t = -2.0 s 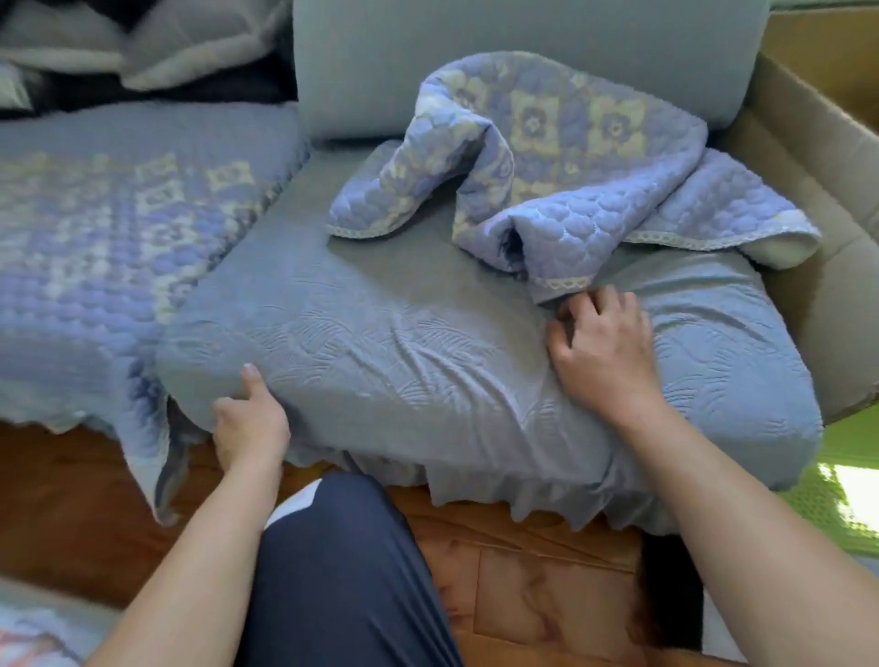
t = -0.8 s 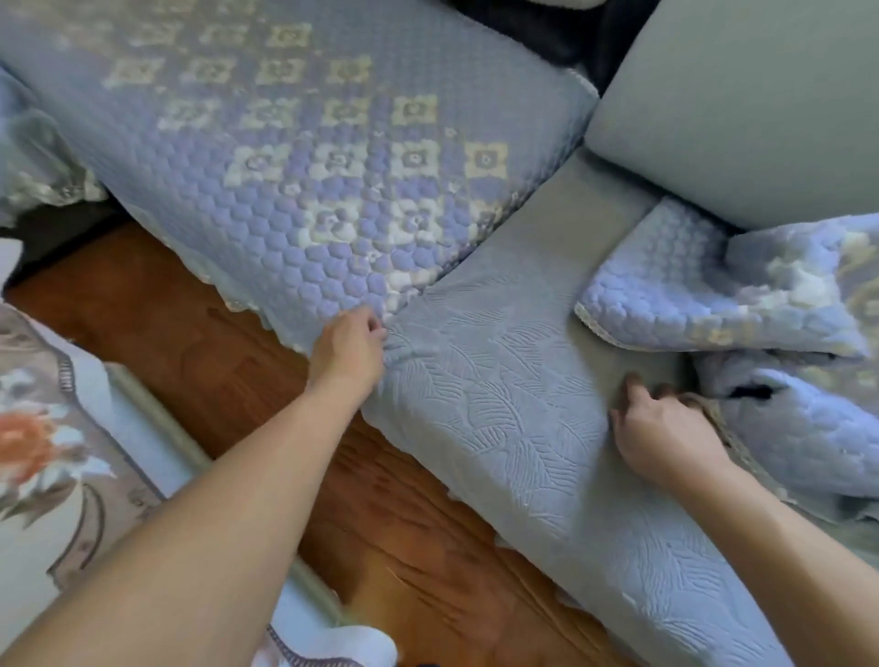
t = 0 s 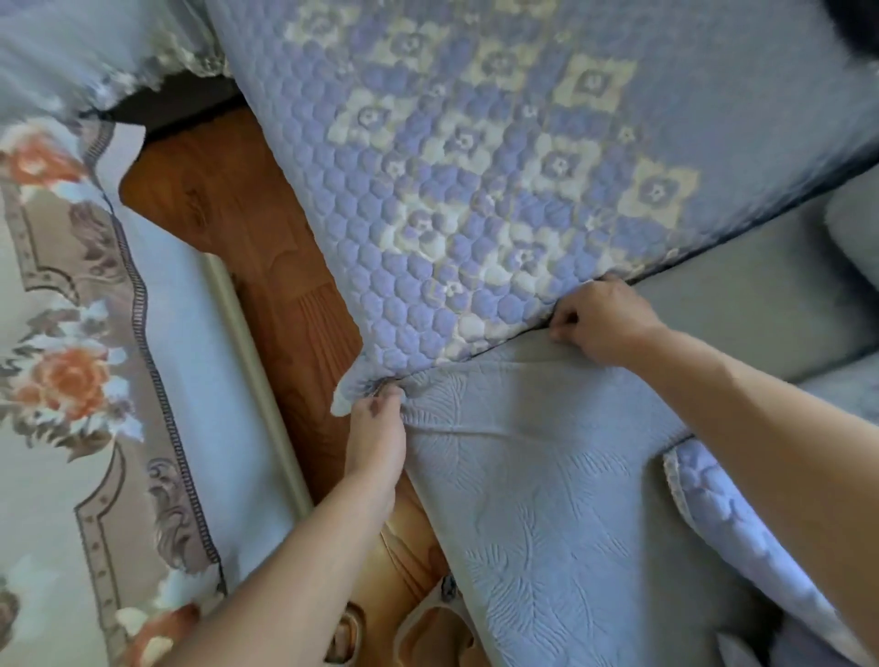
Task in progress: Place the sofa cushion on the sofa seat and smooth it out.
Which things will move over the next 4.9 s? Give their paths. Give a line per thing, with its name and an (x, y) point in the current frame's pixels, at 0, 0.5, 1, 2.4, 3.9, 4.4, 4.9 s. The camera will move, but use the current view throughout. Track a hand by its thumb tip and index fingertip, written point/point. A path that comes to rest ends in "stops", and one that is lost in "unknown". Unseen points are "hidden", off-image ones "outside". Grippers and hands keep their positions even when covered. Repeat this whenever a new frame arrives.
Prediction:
lavender quilted floral seat pad: (769, 529) (769, 529) (769, 529) (769, 529) (769, 529) outside (802, 228)
large grey back cushion: (858, 220) (858, 220) (858, 220) outside outside outside hidden
left hand: (398, 386)/(400, 390) (486, 376)/(482, 354) (533, 391)/(510, 358) outside outside outside outside
right hand: (556, 331)/(554, 332) (678, 263)/(685, 267) (779, 215)/(776, 205) unknown

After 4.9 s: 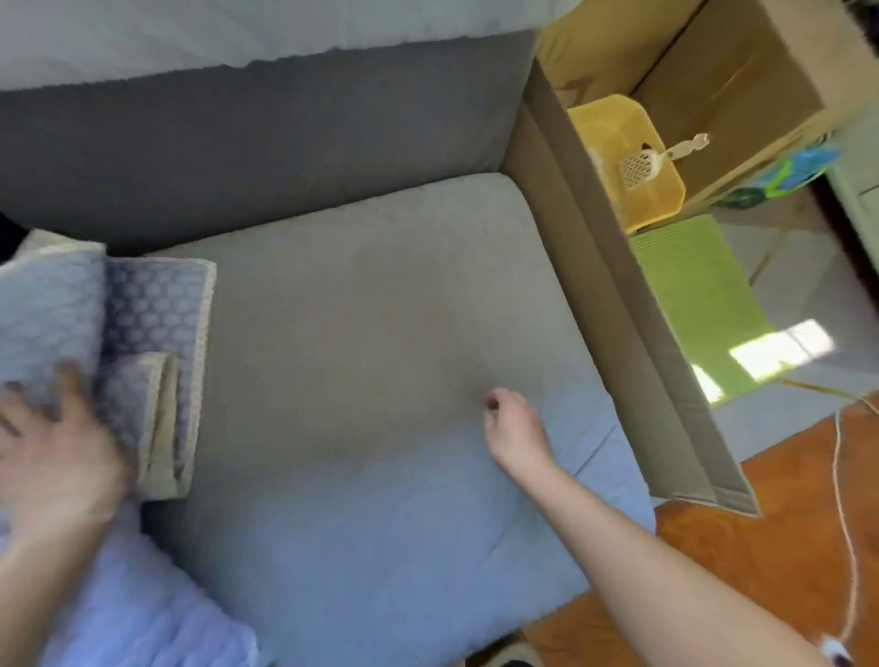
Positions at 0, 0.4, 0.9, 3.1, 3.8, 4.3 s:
lavender quilted floral seat pad: (96, 426) (135, 352) stops
left hand: (148, 406)/(102, 360) (296, 352)/(292, 349) (293, 301)/(258, 282) (103, 285)/(89, 285) (251, 281)/(216, 259) (89, 596)/outside
right hand: (488, 416)/(485, 406) (501, 316)/(505, 317) (411, 262)/(424, 233) (353, 227)/(365, 201) (366, 276)/(365, 245) (234, 424)/(233, 404)

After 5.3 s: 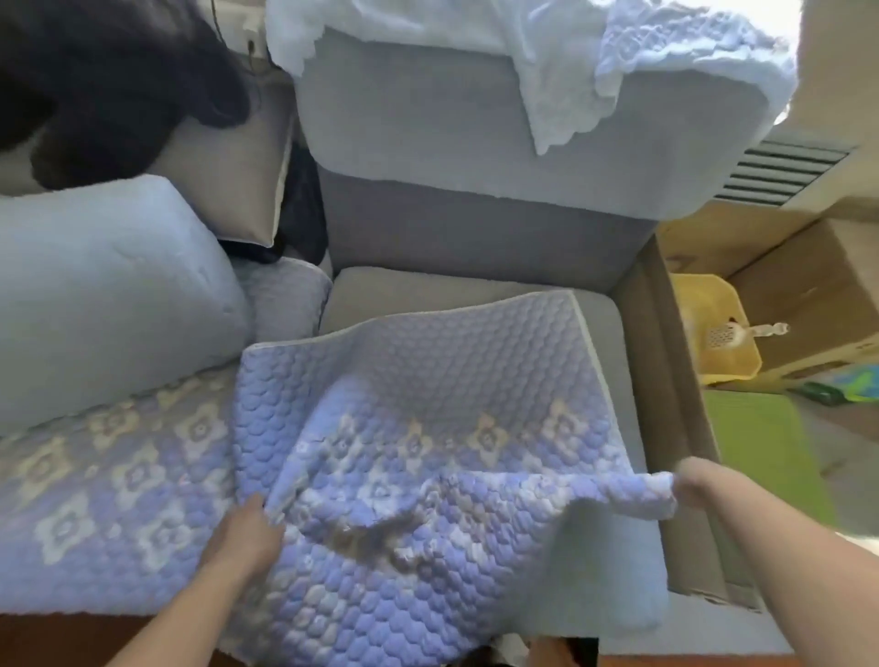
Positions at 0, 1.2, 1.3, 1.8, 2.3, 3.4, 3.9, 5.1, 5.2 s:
lavender quilted floral seat pad: (433, 468) (529, 536) (494, 522) (447, 488) (456, 470) (433, 404) (460, 420) (368, 425) (355, 425)
left hand: (274, 526)/(263, 521) (459, 543)/(453, 500) (421, 529)/(414, 492) (359, 391)/(346, 359) (325, 379)/(320, 387) (348, 395)/(346, 395) (454, 469)/(447, 433) (303, 592)/(274, 569) (296, 580)/(265, 566)
right hand: (672, 481)/(676, 480) (767, 652)/(767, 658) (687, 556)/(682, 543) (543, 397)/(546, 357) (558, 375)/(564, 389) (516, 381)/(516, 384) (635, 498)/(659, 490) (305, 496)/(291, 491) (292, 504)/(284, 496)

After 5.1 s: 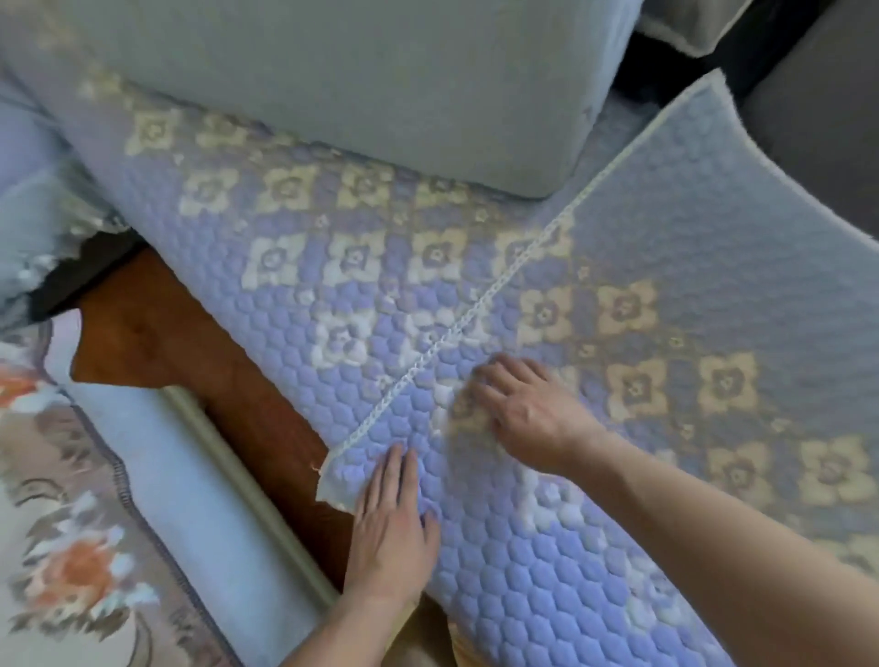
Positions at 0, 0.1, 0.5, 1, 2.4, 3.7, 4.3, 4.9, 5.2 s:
lavender quilted floral seat pad: (659, 406) (640, 391) (618, 383) (611, 392) (653, 403) (691, 353) (699, 329) (689, 329) (693, 332)
left hand: (426, 514)/(410, 459) (427, 496)/(403, 447) (435, 442)/(411, 447) (388, 476)/(391, 461) (561, 321)/(541, 308) (629, 241)/(615, 245) (624, 231)/(632, 242) (608, 232)/(600, 239) (622, 235)/(623, 254)
right hand: (501, 418)/(483, 397) (477, 413)/(468, 394) (441, 409)/(453, 402) (403, 453)/(411, 456) (559, 294)/(560, 290) (644, 205)/(652, 208) (640, 219)/(642, 229) (633, 211)/(632, 205) (649, 196)/(666, 186)

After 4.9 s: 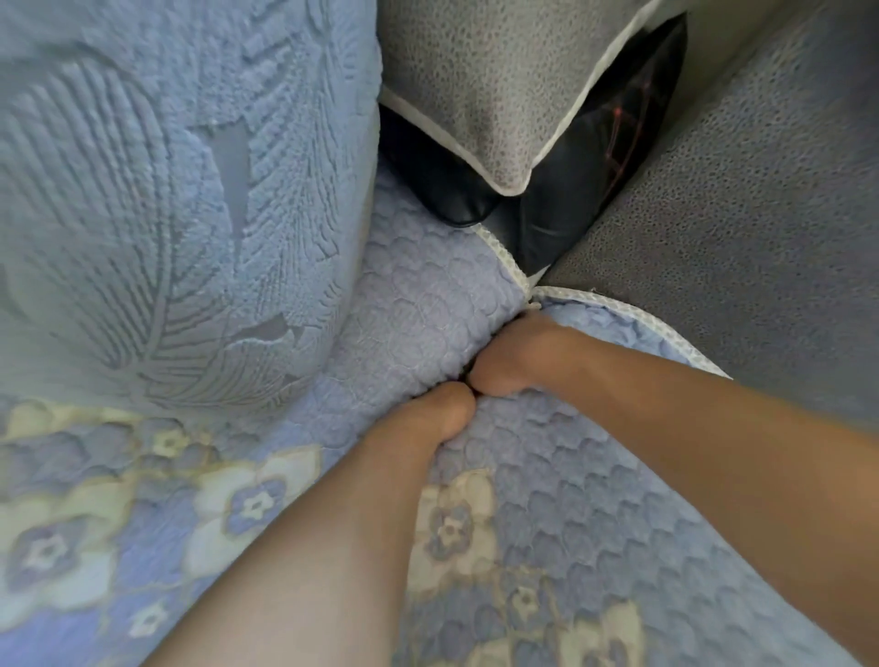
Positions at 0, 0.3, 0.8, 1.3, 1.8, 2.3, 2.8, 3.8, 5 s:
lavender quilted floral seat pad: (563, 557) (567, 582) (565, 570) (625, 564) (641, 571) (753, 635) outside outside outside
left hand: (448, 387)/(443, 385) (461, 404)/(467, 426) (472, 386)/(455, 392) (639, 383)/(620, 348) (711, 406)/(676, 388) (734, 429)/(705, 422) outside/(848, 513) outside/(825, 539) outside/(835, 556)
right hand: (474, 367)/(477, 345) (493, 346)/(518, 320) (498, 325)/(508, 341) (734, 460)/(746, 442) (717, 445)/(714, 415) outside outside outside outside

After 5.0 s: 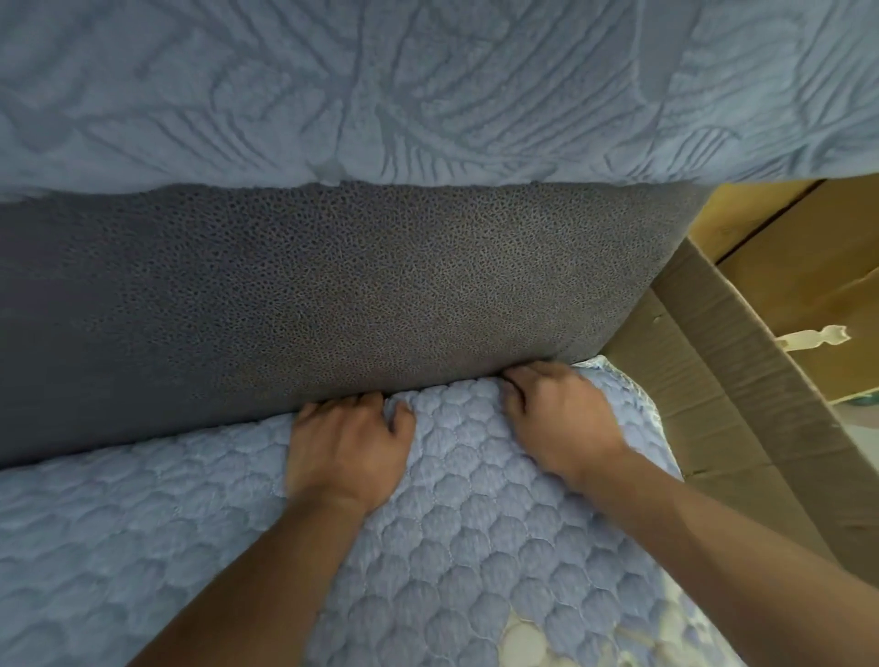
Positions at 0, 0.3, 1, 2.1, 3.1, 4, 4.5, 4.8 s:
lavender quilted floral seat pad: (433, 564) (443, 561) (431, 603) outside outside outside outside outside
left hand: (399, 406)/(373, 440) (397, 409)/(372, 448) (427, 441)/(391, 398) (564, 567)/(575, 503) outside unknown
right hand: (514, 381)/(523, 391) (589, 364)/(586, 377) (578, 396)/(570, 387) outside outside unknown

